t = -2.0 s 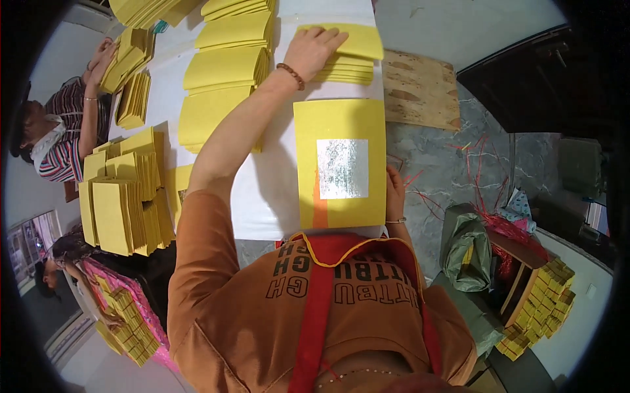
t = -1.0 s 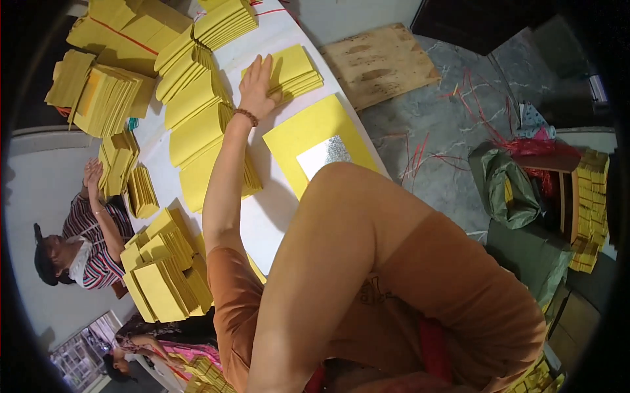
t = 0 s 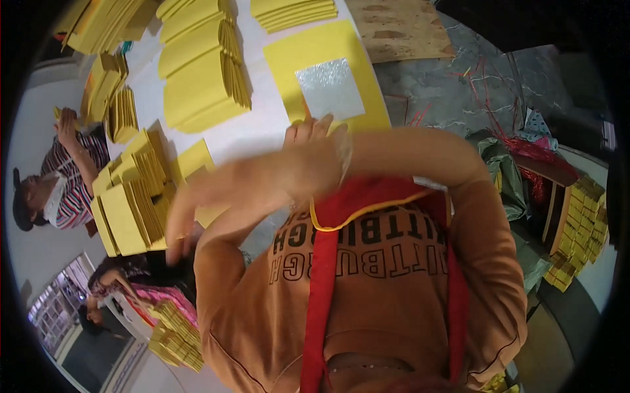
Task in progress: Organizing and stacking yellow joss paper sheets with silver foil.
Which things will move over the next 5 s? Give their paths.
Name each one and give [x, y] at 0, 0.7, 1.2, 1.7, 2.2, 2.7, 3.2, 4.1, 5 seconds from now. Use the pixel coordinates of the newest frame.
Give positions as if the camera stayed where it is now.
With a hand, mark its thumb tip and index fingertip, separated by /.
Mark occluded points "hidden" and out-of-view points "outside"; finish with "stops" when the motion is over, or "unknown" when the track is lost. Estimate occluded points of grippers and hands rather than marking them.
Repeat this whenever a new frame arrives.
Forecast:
bunch of yellow joss paper sheets with silver foil: [326, 83] [328, 91] [328, 90] [328, 89] [328, 89] [329, 92] [328, 87] [330, 98] [326, 94]
left hand: [340, 156]/[339, 123] [329, 148]/[329, 137] [324, 130]/[324, 128] [326, 128]/[323, 132] [326, 127]/[323, 131] [326, 130]/[324, 134] [318, 150]/[326, 116] [301, 124]/[293, 102] [333, 142]/[329, 103]
right hand: [237, 140]/[207, 170] [386, 106]/[377, 111] [389, 98]/[378, 105] [392, 98]/[379, 99] [395, 105]/[380, 101] [400, 108]/[379, 102] [379, 111]/[377, 97] [368, 107]/[366, 87] [365, 100]/[365, 77]

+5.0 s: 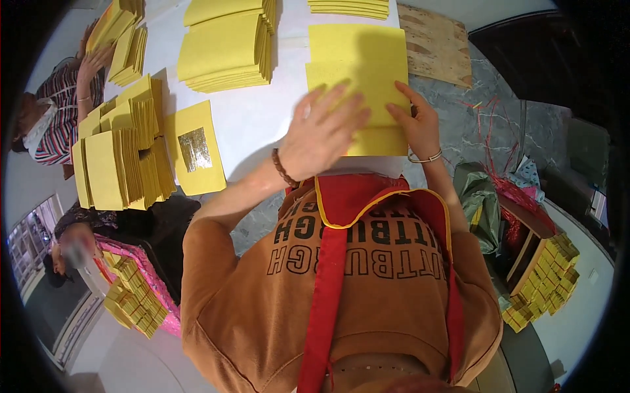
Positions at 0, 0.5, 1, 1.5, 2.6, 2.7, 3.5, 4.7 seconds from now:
bunch of yellow joss paper sheets with silver foil: [358, 90] [358, 94] [359, 88] outside outside outside hidden hidden
left hand: [350, 139]/[361, 101] [356, 156]/[366, 117] [346, 114]/[365, 92] outside [328, 13]/outside [327, 20]/outside [309, 93]/[303, 76] [332, 129]/[346, 115]
right hand: [390, 108]/[396, 86] [391, 116]/[400, 96] [418, 109]/[412, 97] [407, 110]/[394, 106] [413, 109]/[408, 98] [412, 109]/[409, 96] [400, 106]/[405, 76] [406, 97]/[387, 94]

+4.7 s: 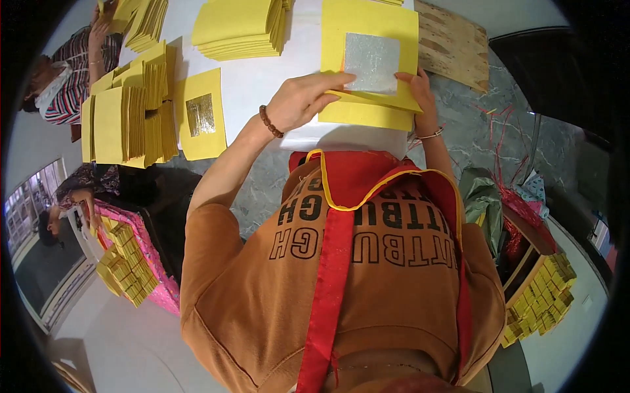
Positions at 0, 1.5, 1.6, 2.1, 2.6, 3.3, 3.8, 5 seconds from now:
bunch of yellow joss paper sheets with silver foil: [370, 60] [371, 60] [373, 59] [371, 58] [369, 65] [369, 62] [368, 61] [383, 27]
left hand: [336, 98]/[351, 85] [334, 104]/[333, 100] [333, 101]/[331, 97] [331, 104]/[339, 73] [313, 84]/[343, 70] [331, 73]/[323, 75] [331, 64]/[322, 35] [345, 42]/[371, 22]
right hand: [415, 78]/[397, 75] [418, 85]/[403, 72] [405, 91]/[407, 69] [395, 91]/[396, 76] [403, 98]/[401, 85] [403, 81]/[412, 64] [399, 73]/[405, 61] [444, 83]/[431, 76]

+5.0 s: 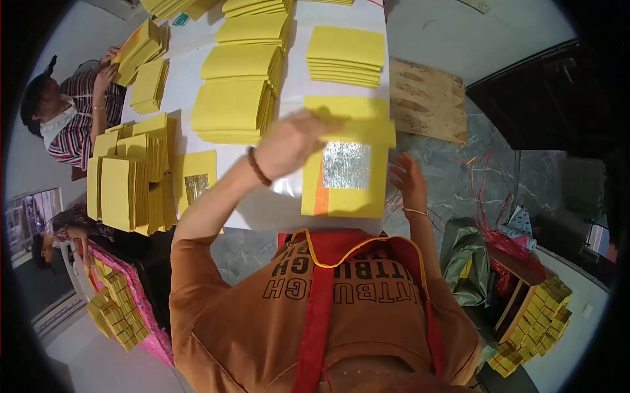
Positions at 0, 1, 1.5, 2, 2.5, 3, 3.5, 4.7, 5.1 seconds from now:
stack of folded yellow joss paper: [345, 56] [342, 60] [344, 59] [364, 53] [360, 62] [368, 54] [348, 56] stops
bunch of yellow joss paper sheets with silver foil: [354, 130] [341, 50] hidden hidden hidden hidden hidden hidden hidden
left hand: [322, 144]/[344, 124] [328, 52]/[302, 44] [331, 47]/[328, 54] [343, 56]/[331, 31] [337, 81]/[331, 47] [348, 56]/[334, 46] [322, 43]/[328, 58] [306, 75]/[302, 71] [317, 73]/[316, 66]
right hand: [414, 161]/[403, 154] [359, 59]/[376, 50] [363, 56]/[377, 51] [378, 72]/[403, 45] [370, 86]/[380, 61] [382, 59]/[382, 56] [375, 40]/[368, 50] [391, 88]/[389, 84] [385, 79]/[386, 72]

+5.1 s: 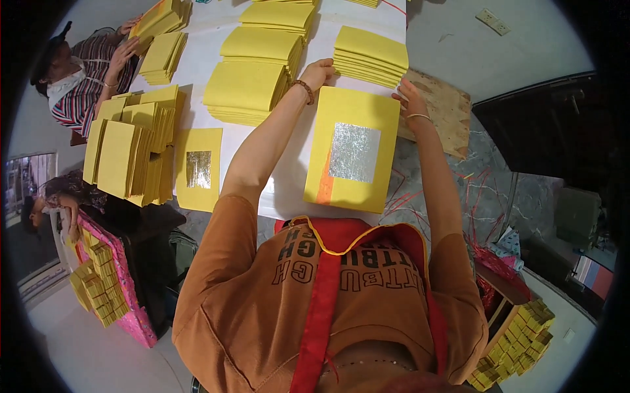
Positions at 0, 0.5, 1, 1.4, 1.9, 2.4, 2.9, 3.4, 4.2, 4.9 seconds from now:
left hand: [335, 68]/[336, 62] [325, 85]/[326, 83] [297, 120]/[306, 119] [300, 142]/[304, 136] [310, 200]/[324, 183] [316, 192]/[319, 186] [312, 180]/[315, 177] [311, 180]/[313, 180] [312, 183]/[311, 184] [315, 173]/[331, 148]
right hand: [400, 84]/[401, 78] [398, 102]/[395, 97] [412, 141]/[401, 136] [405, 164]/[407, 147] [372, 182]/[370, 177] [379, 177]/[373, 174] [393, 171]/[377, 172] [395, 171]/[376, 172] [407, 172]/[377, 170] [379, 182]/[378, 170]

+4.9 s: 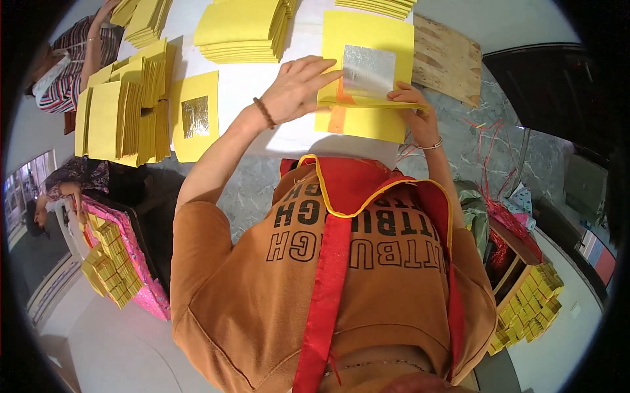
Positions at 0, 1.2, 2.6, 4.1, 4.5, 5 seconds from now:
stack of folded yellow joss paper: [378, 7] [378, 7] [378, 7] outside outside outside
bunch of yellow joss paper sheets with silver foil: [368, 71] [361, 79] [359, 82] outside hidden hidden
left hand: [325, 102]/[341, 73] [326, 85]/[316, 63] [347, 108]/[369, 82] outside outside [358, 15]/outside
right hand: [396, 111]/[395, 98] [393, 96]/[399, 80] [397, 110]/[395, 97] outside [403, 5]/[411, 1] [398, 25]/[410, 6]

